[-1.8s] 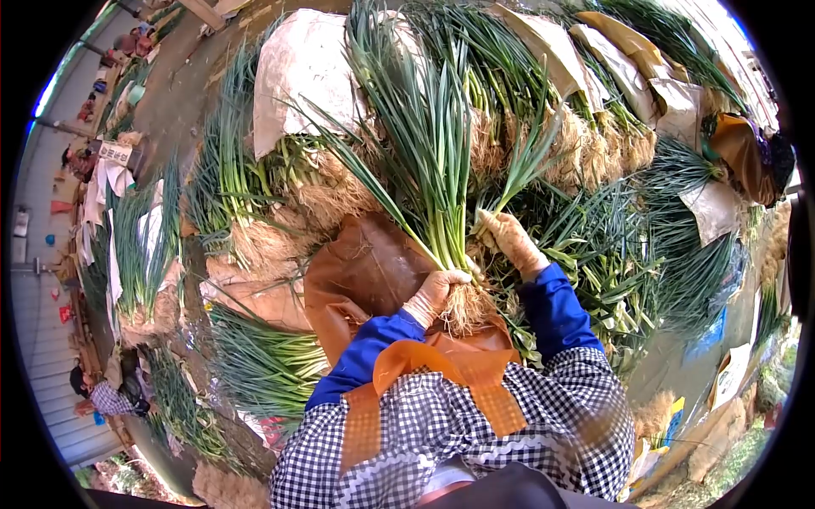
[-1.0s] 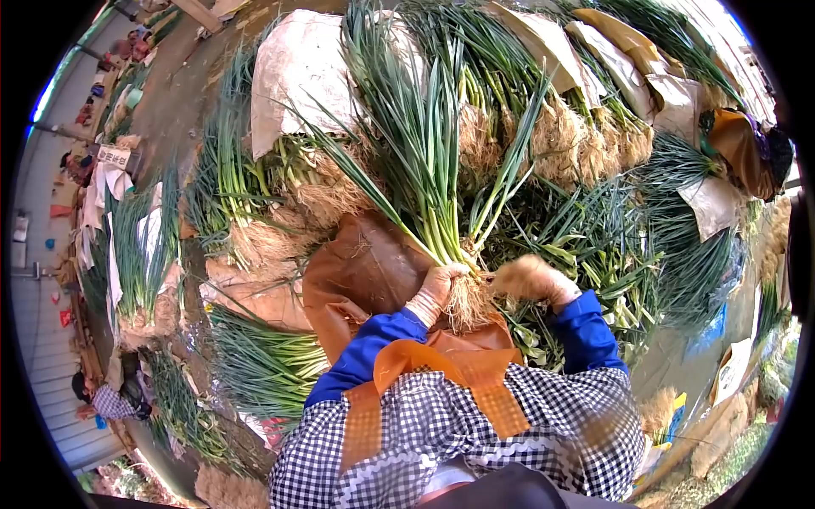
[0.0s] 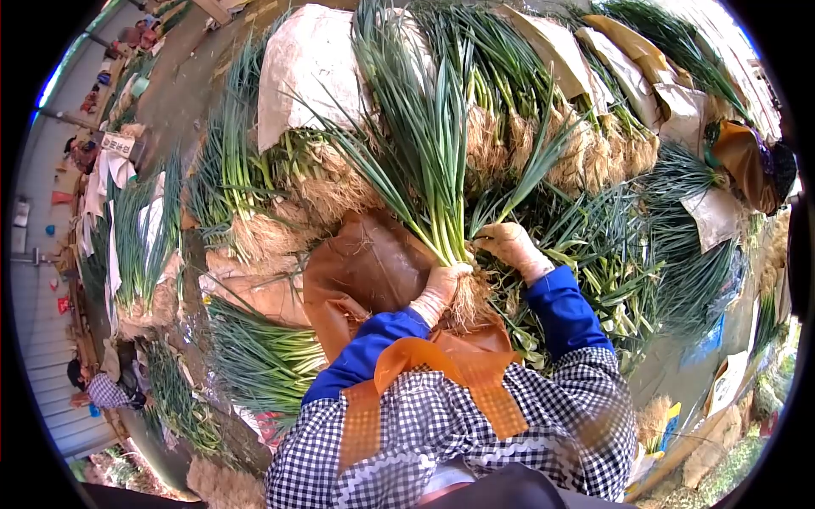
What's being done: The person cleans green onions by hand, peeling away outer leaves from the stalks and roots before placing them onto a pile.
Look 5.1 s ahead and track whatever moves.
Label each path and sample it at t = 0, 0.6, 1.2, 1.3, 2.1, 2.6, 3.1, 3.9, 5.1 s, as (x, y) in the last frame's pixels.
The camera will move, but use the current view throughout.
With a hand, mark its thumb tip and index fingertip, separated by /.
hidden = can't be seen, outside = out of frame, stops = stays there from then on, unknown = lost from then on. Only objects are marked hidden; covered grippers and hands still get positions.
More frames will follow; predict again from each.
large bunch of green onions: (433, 172) (437, 171) (434, 175) (434, 176) (420, 188) (426, 188) (432, 183) (430, 195) (182, 317)
right hand: (478, 245)/(477, 236) (496, 270)/(494, 260) (494, 263)/(494, 251) (478, 258)/(475, 244) (501, 206)/(487, 205) (444, 225)/(459, 207) (437, 218)/(452, 220) (515, 207)/(515, 203) (471, 188)/(472, 176)

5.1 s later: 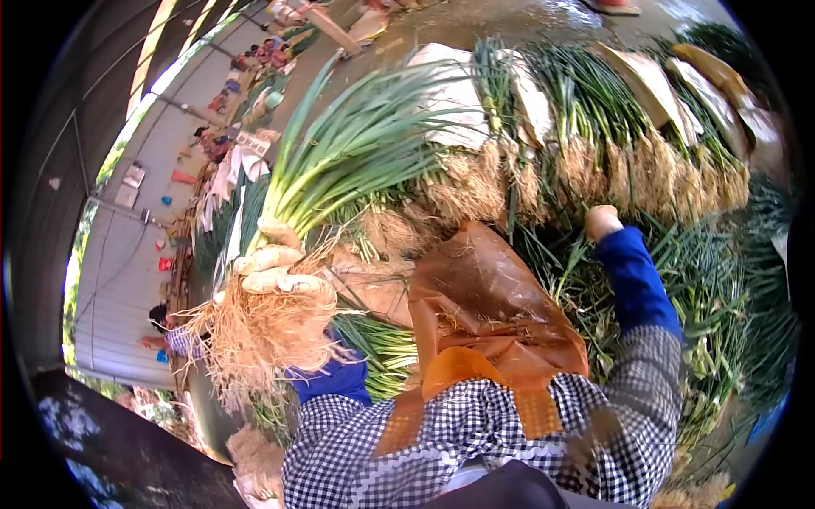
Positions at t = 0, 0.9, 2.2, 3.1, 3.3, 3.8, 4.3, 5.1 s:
large bunch of green onions: (312, 197) (223, 313) (312, 366) (356, 328) stops
green onion: hidden hidden hidden hidden hidden (578, 160) (573, 190) (565, 192)
left hand: (230, 255)/(258, 207) (202, 322)/(199, 300) (360, 364)/(363, 359) (383, 356)/(380, 354) (384, 329)/(385, 325) (548, 229)/(554, 221) (562, 259)/(566, 257) (549, 252)/(555, 251)
right hand: (572, 213)/(574, 203) (292, 293)/(286, 289) (571, 264)/(568, 270) (635, 322)/(648, 321) (615, 215)/(624, 222) (576, 203)/(570, 199) (571, 247)/(575, 257) (574, 288)/(584, 295)

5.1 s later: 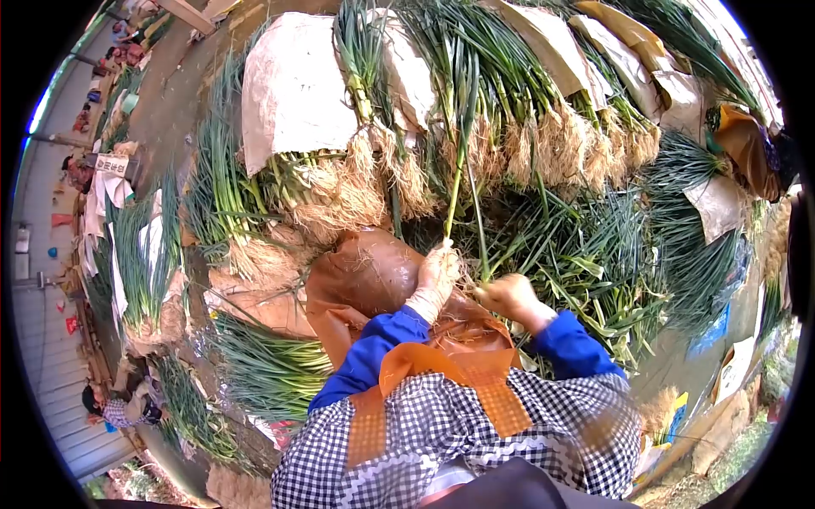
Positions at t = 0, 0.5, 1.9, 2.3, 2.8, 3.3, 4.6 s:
green onion: (457, 178) (470, 168) (449, 168) (459, 175) (465, 183) (466, 183) (394, 182)
green onion: hidden hidden (471, 174) (476, 178) (489, 183) (491, 186) (478, 183)
left hand: (447, 247)/(453, 244) (461, 255)/(455, 254) (462, 253)/(462, 249) (468, 262)/(461, 260) (479, 269)/(484, 256) (477, 264)/(483, 266) (468, 255)/(469, 250)
right hand: (482, 284)/(493, 287) (457, 238)/(472, 245) (467, 231)/(477, 239) (476, 233)/(494, 237) (531, 252)/(528, 264) (509, 227)/(504, 228) (507, 228)/(504, 234)

